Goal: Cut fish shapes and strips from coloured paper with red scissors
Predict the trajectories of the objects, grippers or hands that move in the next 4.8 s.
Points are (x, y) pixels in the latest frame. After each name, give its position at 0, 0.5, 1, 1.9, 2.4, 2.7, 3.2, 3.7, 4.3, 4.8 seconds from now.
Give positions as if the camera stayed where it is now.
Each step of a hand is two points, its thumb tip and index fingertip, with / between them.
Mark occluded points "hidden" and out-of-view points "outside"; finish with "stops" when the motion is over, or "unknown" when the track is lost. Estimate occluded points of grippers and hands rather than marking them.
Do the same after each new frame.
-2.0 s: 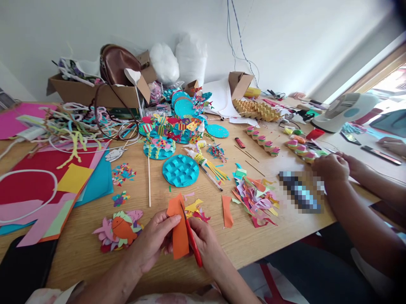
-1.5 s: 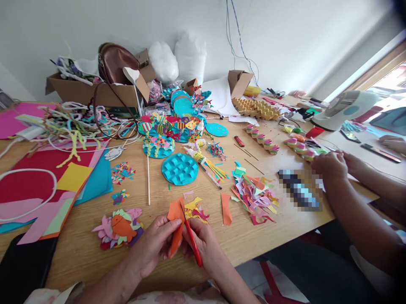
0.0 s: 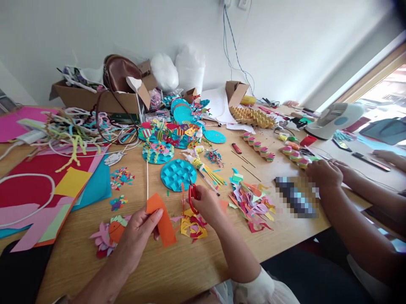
red scissors: (192, 197) (189, 202) (198, 220) (189, 215) (189, 241) (186, 243) (185, 241) (184, 237) stops
orange paper piece: (161, 220) (157, 219) (159, 207) (165, 197) (152, 191) (153, 192) (156, 195) (157, 196) (162, 202) (163, 202)
left hand: (163, 212)/(162, 223) (159, 210)/(158, 219) (161, 201)/(162, 208) (173, 211)/(171, 215) (164, 202)/(163, 205) (164, 203)/(164, 206) (167, 205)/(167, 208) (168, 206)/(169, 209) (173, 213)/(173, 217) (169, 207)/(170, 216)
right hand: (190, 199)/(191, 199) (190, 205)/(188, 205) (201, 219)/(203, 225) (173, 217)/(183, 213) (180, 234)/(186, 248) (177, 234)/(184, 248) (177, 232)/(182, 246) (173, 232)/(185, 246) stops

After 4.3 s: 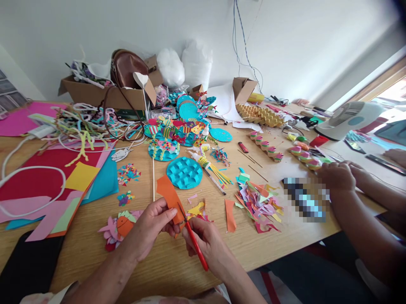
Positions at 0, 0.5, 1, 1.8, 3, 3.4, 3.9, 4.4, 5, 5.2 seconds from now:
orange paper piece: (170, 199) (171, 199) (172, 203) (173, 207) (176, 214) (177, 218) (178, 221) (178, 221) (180, 226) (179, 226)
left hand: (181, 210)/(181, 215) (177, 205)/(177, 213) (178, 206)/(177, 214) (178, 208)/(176, 217) (177, 205)/(176, 215) (179, 209)/(178, 217) (180, 210)/(178, 219) (182, 210)/(180, 220) (183, 215)/(181, 226) (182, 215)/(180, 227)

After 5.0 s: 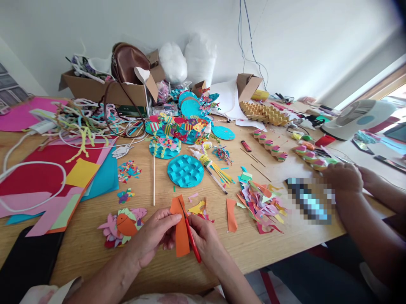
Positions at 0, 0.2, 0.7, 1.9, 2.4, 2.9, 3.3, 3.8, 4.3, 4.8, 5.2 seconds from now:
red scissors: (190, 231) (189, 231) (187, 226) (177, 201) (204, 200) (197, 214) (199, 215) (180, 243) (217, 220) (207, 230) (206, 219)
orange paper piece: (180, 225) (179, 225) (176, 224) (156, 225) (156, 237) (166, 243) (161, 238) (162, 238) (160, 260) (169, 242) (167, 239)
thin orange paper strip: hidden hidden hidden hidden (182, 199) (178, 210) (182, 255) (182, 241) (182, 227) (182, 213) (175, 203)
left hand: (184, 214)/(181, 225) (183, 214)/(180, 226) (180, 213)/(178, 224) (158, 202)/(159, 200) (166, 203)/(170, 201) (177, 210)/(184, 203) (174, 205)/(176, 207) (170, 204)/(170, 204) (184, 213)/(187, 232) (189, 203)/(186, 211) (180, 194)/(179, 200)
right hand: (181, 223)/(183, 239) (180, 222)/(181, 238) (179, 215)/(182, 230) (183, 202)/(181, 200) (192, 210)/(196, 206) (190, 225)/(190, 217) (186, 224)/(191, 219) (182, 247)/(180, 246) (196, 219)/(204, 215) (197, 225)/(199, 228) (189, 220)/(194, 216)

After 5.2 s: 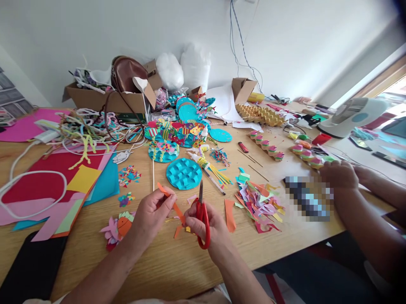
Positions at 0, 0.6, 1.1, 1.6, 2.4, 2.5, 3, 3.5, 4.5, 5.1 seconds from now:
red scissors: (202, 218) (194, 215) (200, 214) (197, 239) (192, 237) (191, 236) stops
thin orange paper strip: (173, 203) (172, 197) (177, 195) (167, 190) (168, 191) (168, 192) (168, 194) (170, 195) stops
left hand: (177, 195)/(176, 201) (181, 206)/(180, 214) (185, 210)/(182, 218) (178, 202)/(176, 209) (180, 204)/(178, 210) (179, 204)/(178, 210) (178, 203)/(178, 212) (180, 207)/(181, 213) stops
right hand: (186, 219)/(191, 216) (187, 215)/(186, 216) (183, 213)/(191, 211) (188, 234)/(198, 244) (181, 229)/(194, 241) (182, 229)/(195, 240) (183, 230)/(193, 241) (185, 228)/(194, 238) stops

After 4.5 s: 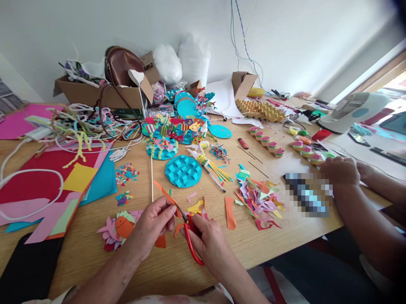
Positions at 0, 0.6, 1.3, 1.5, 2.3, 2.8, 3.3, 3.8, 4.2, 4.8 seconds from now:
red scissors: (190, 234) (189, 233) (188, 233) (189, 232) (190, 233) (200, 226) (209, 217) (228, 172) (227, 181) (181, 224)
orange paper piece: (160, 240) (160, 240) (160, 242) (160, 243) (159, 246) (159, 245) (161, 239) (158, 240) (156, 231) (155, 228)
thin orange paper strip: (168, 197) (169, 197) (169, 200) (170, 201) (170, 203) (170, 203) (181, 200) hidden hidden hidden
left hand: (177, 206)/(178, 213) (177, 206)/(178, 214) (178, 209)/(178, 214) (178, 208)/(178, 216) (179, 212)/(181, 216) (175, 208)/(175, 217) (174, 206)/(174, 210) (172, 205)/(170, 213) (165, 201)/(164, 200) (159, 201)/(157, 193)
right hand: (186, 228)/(193, 239) (186, 227)/(192, 237) (186, 228)/(190, 237) (185, 227)/(190, 236) (186, 228)/(191, 237) (188, 224)/(193, 227) (194, 218)/(202, 215) (224, 168)/(226, 168) (223, 182)/(223, 183) (162, 237)/(173, 230)

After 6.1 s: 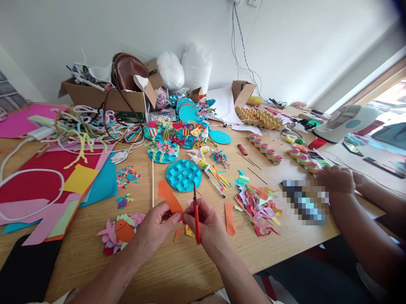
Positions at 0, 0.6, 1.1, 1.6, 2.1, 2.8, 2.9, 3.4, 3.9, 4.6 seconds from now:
red scissors: (197, 217) (193, 242) (191, 242) (192, 242) (192, 241) (192, 240) stops
orange paper piece: (170, 198) (158, 191) (160, 195) (161, 195) (164, 197) (168, 199) (168, 199) (167, 200) (172, 203) (171, 207)
left hand: (183, 213)/(184, 212) (176, 203)/(175, 205) (176, 208)/(177, 211) (177, 211)/(178, 212) (176, 208)/(178, 212) (179, 213)/(181, 218) (179, 213)/(180, 219) (178, 210)/(176, 221) (179, 213)/(176, 226) (175, 205)/(169, 219)
right hand: (180, 215)/(189, 216) (181, 240)/(194, 246) (181, 235)/(193, 242) (183, 236)/(194, 244) (182, 235)/(198, 243) (178, 234)/(186, 245) (177, 233)/(185, 244) (179, 233)/(189, 245) (176, 231)/(182, 244) (178, 233)/(184, 246)

